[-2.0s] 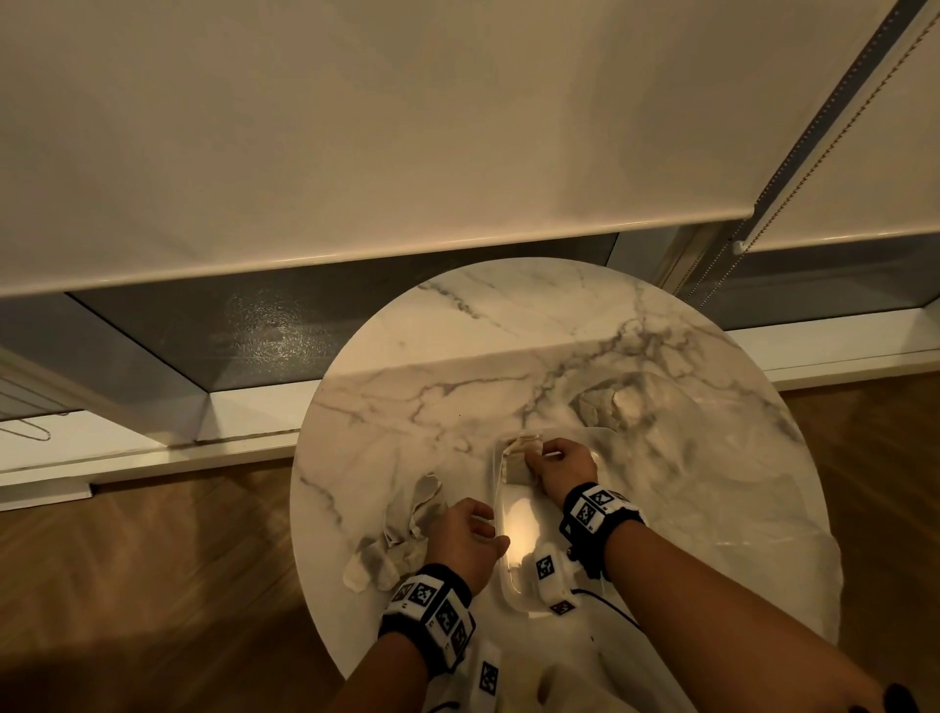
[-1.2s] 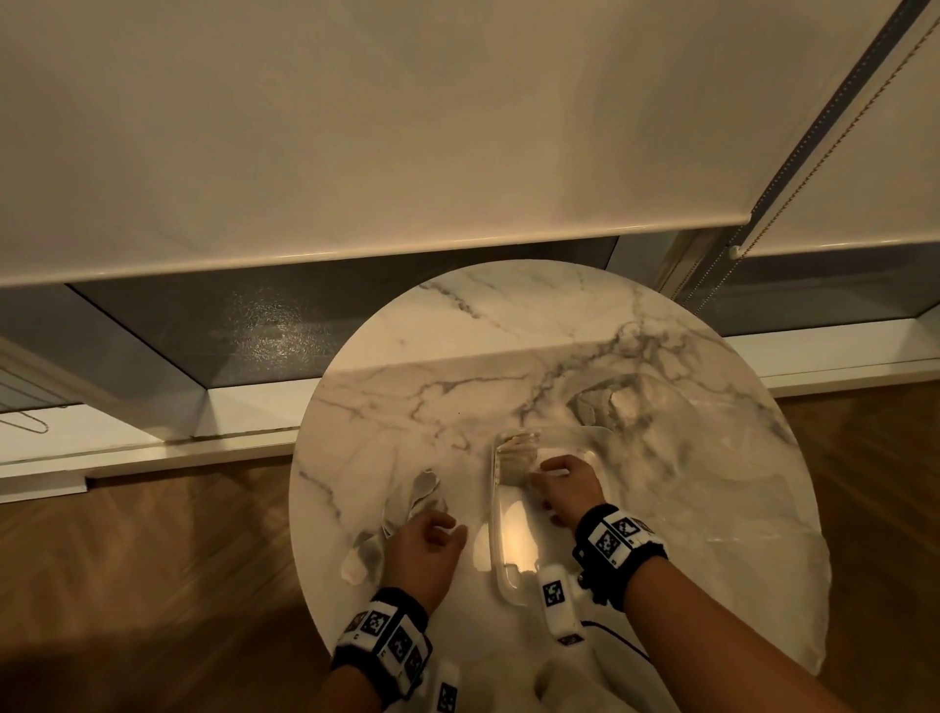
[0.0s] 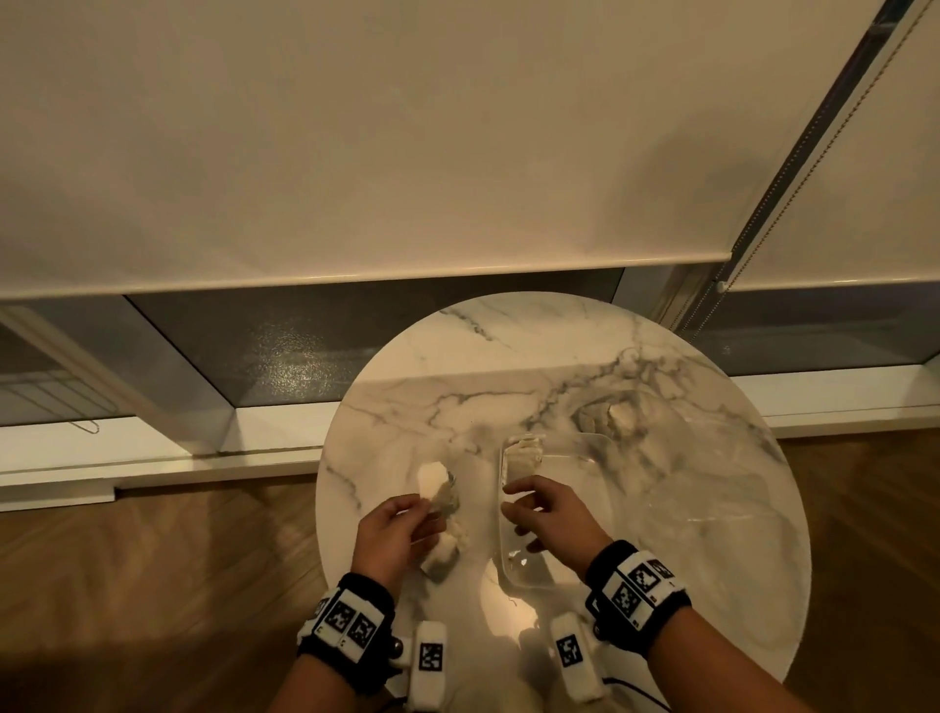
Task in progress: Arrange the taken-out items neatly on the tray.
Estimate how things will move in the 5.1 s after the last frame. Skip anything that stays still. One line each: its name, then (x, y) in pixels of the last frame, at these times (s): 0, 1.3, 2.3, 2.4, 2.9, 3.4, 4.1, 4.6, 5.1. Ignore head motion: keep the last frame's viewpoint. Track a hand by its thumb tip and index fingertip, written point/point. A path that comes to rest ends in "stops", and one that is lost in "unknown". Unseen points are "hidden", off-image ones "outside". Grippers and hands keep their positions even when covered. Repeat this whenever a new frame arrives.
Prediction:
white tea bag: (433, 481) (451, 508) (451, 508) (451, 508) (451, 508) hidden hidden hidden hidden
white tea bag: hidden hidden (392, 526) (401, 525) (508, 517) (555, 488) (577, 469) stops
left hand: (428, 505)/(427, 503) (421, 543)/(413, 523) (400, 532)/(402, 529) (408, 533)/(411, 528) (420, 543)/(410, 537) (510, 518)/(487, 503) (453, 496)/(443, 480) (438, 479)/(438, 485) (426, 488)/(413, 482)
right hand: (503, 503)/(503, 491) (534, 523)/(530, 518) (482, 533)/(482, 520) (465, 562)/(463, 526) (491, 531)/(497, 521) (567, 491)/(563, 486) (584, 472)/(588, 464) (579, 465)/(584, 465) (587, 451)/(587, 450)

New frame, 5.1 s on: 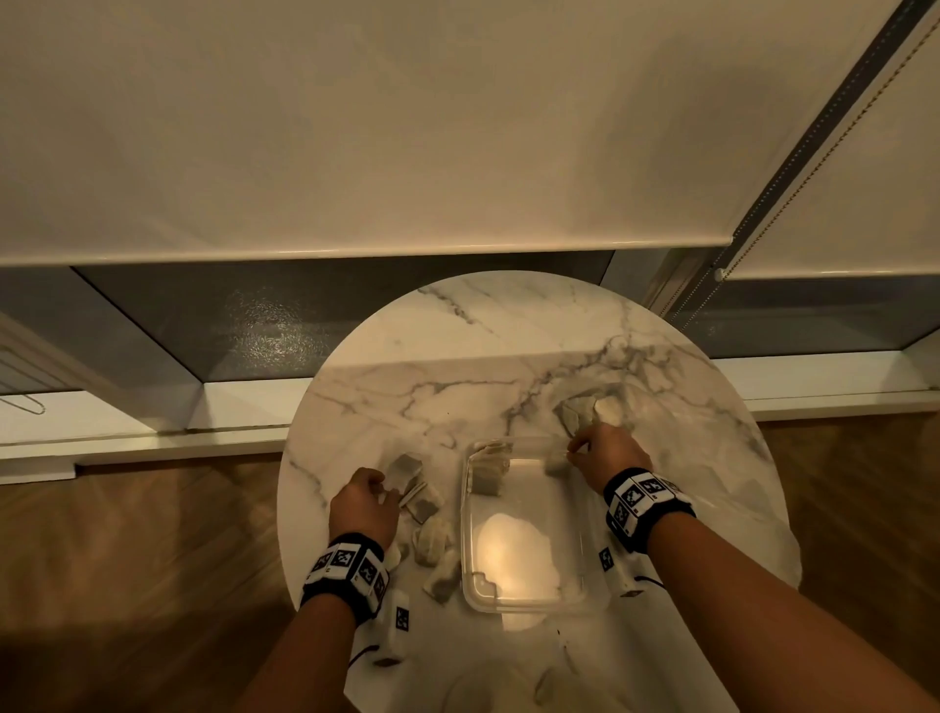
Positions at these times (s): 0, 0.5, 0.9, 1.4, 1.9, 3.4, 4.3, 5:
white tea bag: (410, 490) (410, 490) (400, 467) (461, 479) (481, 515) (486, 481) stops
white tea bag: hidden hidden hidden hidden (397, 484) (397, 484) (398, 449) (475, 480)
left hand: (397, 489)/(383, 481) (404, 483)/(398, 477) (388, 464)/(389, 465) (438, 469)/(443, 466) (469, 521)/(473, 496) (462, 521)/(451, 521) (395, 461)/(397, 466) (457, 493)/(455, 487)
right hand: (570, 450)/(569, 449) (575, 444)/(569, 444) (572, 442)/(572, 438) (495, 461)/(492, 448) (486, 515)/(495, 513) (490, 481)/(503, 478) (514, 499)/(513, 491) (484, 487)/(483, 488)

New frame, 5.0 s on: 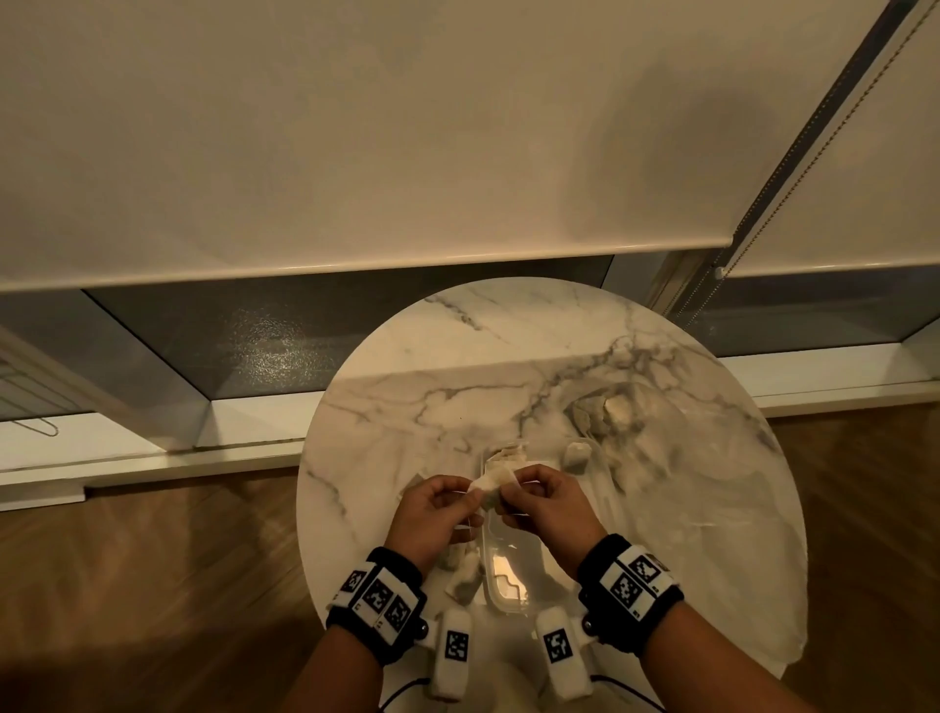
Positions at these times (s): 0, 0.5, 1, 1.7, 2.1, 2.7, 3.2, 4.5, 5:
white tea bag: (495, 479) (501, 516) (508, 492) (569, 478) (570, 468) (571, 468) (571, 466) (577, 461) (577, 461)
white tea bag: (414, 487) (414, 487) (414, 487) (414, 487) (414, 487) (414, 487) (414, 487) (415, 486) (456, 458)
left hand: (478, 493)/(475, 488) (505, 512)/(496, 494) (503, 504)/(502, 491) (486, 530)/(475, 507) (479, 527)/(474, 500) (479, 528)/(472, 500) (480, 526)/(469, 496) (419, 492)/(407, 487) (450, 471)/(443, 463)
right hand: (504, 486)/(502, 488) (496, 512)/(498, 508) (514, 487)/(515, 489) (567, 480)/(567, 475) (585, 468)/(578, 467) (581, 463)/(582, 462) (581, 452)/(585, 451) (531, 523)/(526, 518) (525, 496)/(524, 494)

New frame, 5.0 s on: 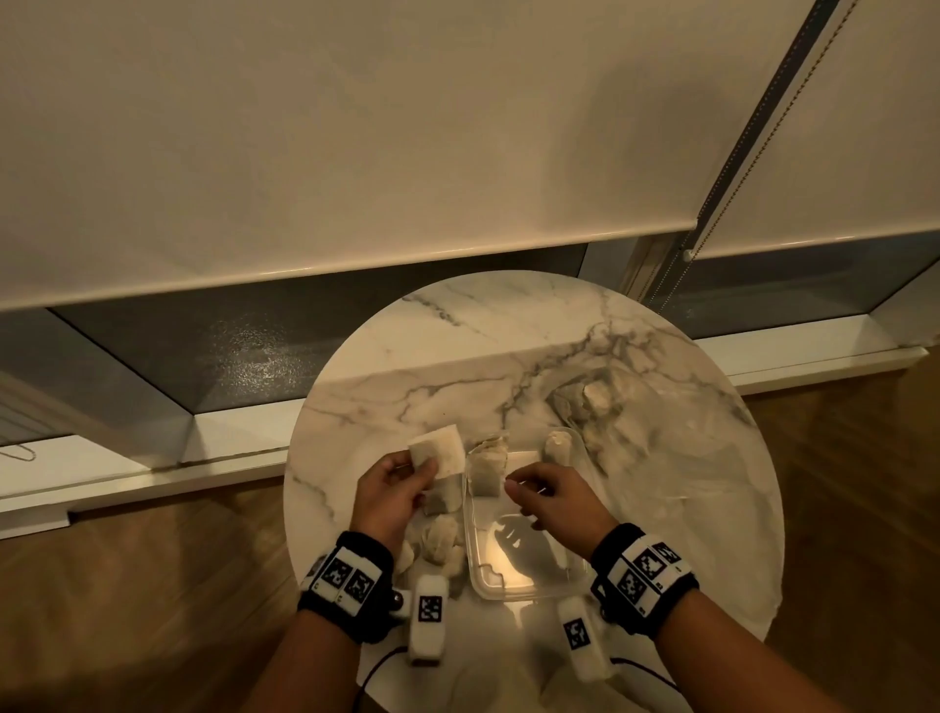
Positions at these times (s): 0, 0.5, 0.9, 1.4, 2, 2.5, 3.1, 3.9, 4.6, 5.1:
white tea bag: (438, 451) (494, 469) (555, 463) (493, 508) (488, 486) stops
white tea bag: (436, 499) (436, 499) (436, 499) (436, 499) (436, 499) (436, 499) (436, 499) (444, 488) (452, 479) (517, 496)
left hand: (433, 465)/(426, 458) (501, 495)/(498, 487) (491, 511)/(477, 503) (471, 539)/(468, 514) (480, 538)/(468, 512) (479, 540)/(469, 513) (480, 542)/(469, 514) (437, 498)/(425, 482) (459, 488)/(447, 493) (527, 516)/(516, 507)
right hand: (507, 484)/(507, 482) (507, 479)/(509, 479) (553, 467)/(559, 473) (506, 503)/(500, 502) (499, 480)/(500, 476) (486, 493)/(513, 470) (495, 505)/(505, 496) (530, 511)/(530, 505) (546, 510)/(545, 509) (534, 491)/(534, 493)

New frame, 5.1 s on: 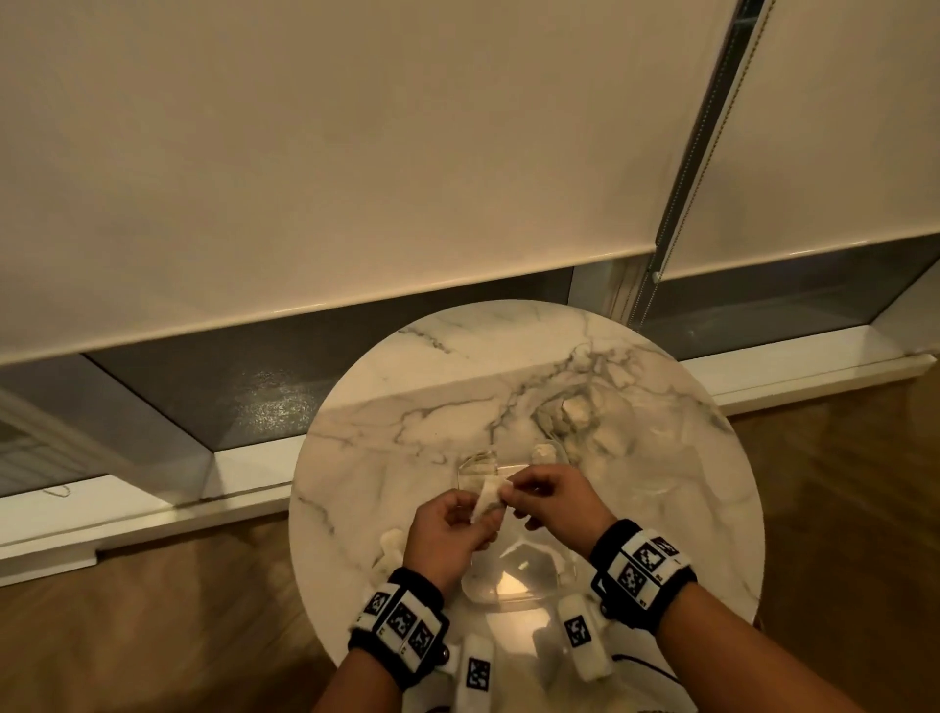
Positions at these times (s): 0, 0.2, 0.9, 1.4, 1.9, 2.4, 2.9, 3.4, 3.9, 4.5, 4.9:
white tea bag: (489, 497) (507, 491) (542, 500) (545, 489) (544, 467) stops
left hand: (498, 515)/(489, 508) (507, 519)/(488, 508) (542, 501)/(539, 487) (532, 483)/(533, 482) (530, 471)/(534, 467) (540, 471)/(534, 459) (542, 467)/(535, 461) (538, 467)/(538, 458) (446, 541)/(447, 534) (452, 555)/(430, 542) (426, 563)/(425, 560)
right hand: (503, 491)/(504, 494) (521, 486)/(517, 491) (547, 497)/(549, 504) (572, 514)/(574, 484) (572, 516)/(571, 486) (572, 516)/(571, 486) (569, 515)/(569, 486) (571, 513)/(568, 489) (577, 543)/(573, 517) (576, 542)/(579, 518) (581, 543)/(585, 516)

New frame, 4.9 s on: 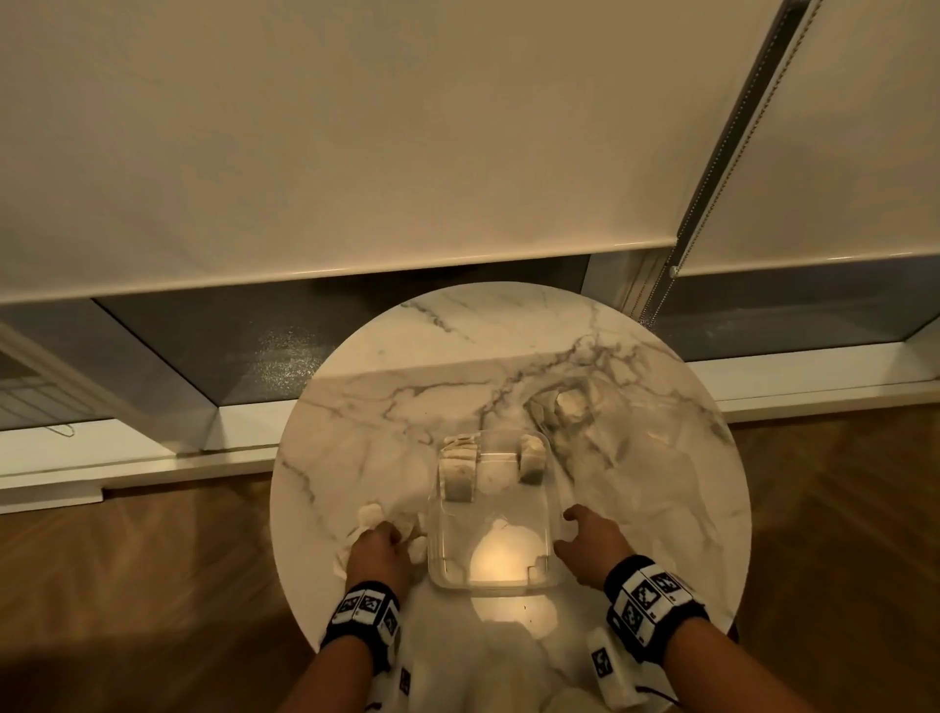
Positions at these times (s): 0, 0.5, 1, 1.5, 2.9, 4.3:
white tea bag: (404, 529) (445, 475) (500, 495) (520, 473) (532, 477) (532, 460)
left hand: (398, 541)/(399, 538) (444, 494)/(441, 491) (487, 506)/(493, 501) (483, 511)/(478, 498) (539, 479)/(531, 481) (529, 464)/(526, 450)
right hand: (556, 540)/(565, 512) (527, 473)/(528, 457) (512, 482)/(510, 479) (529, 466)/(529, 466) (555, 511)/(558, 492) (555, 510)/(555, 494)

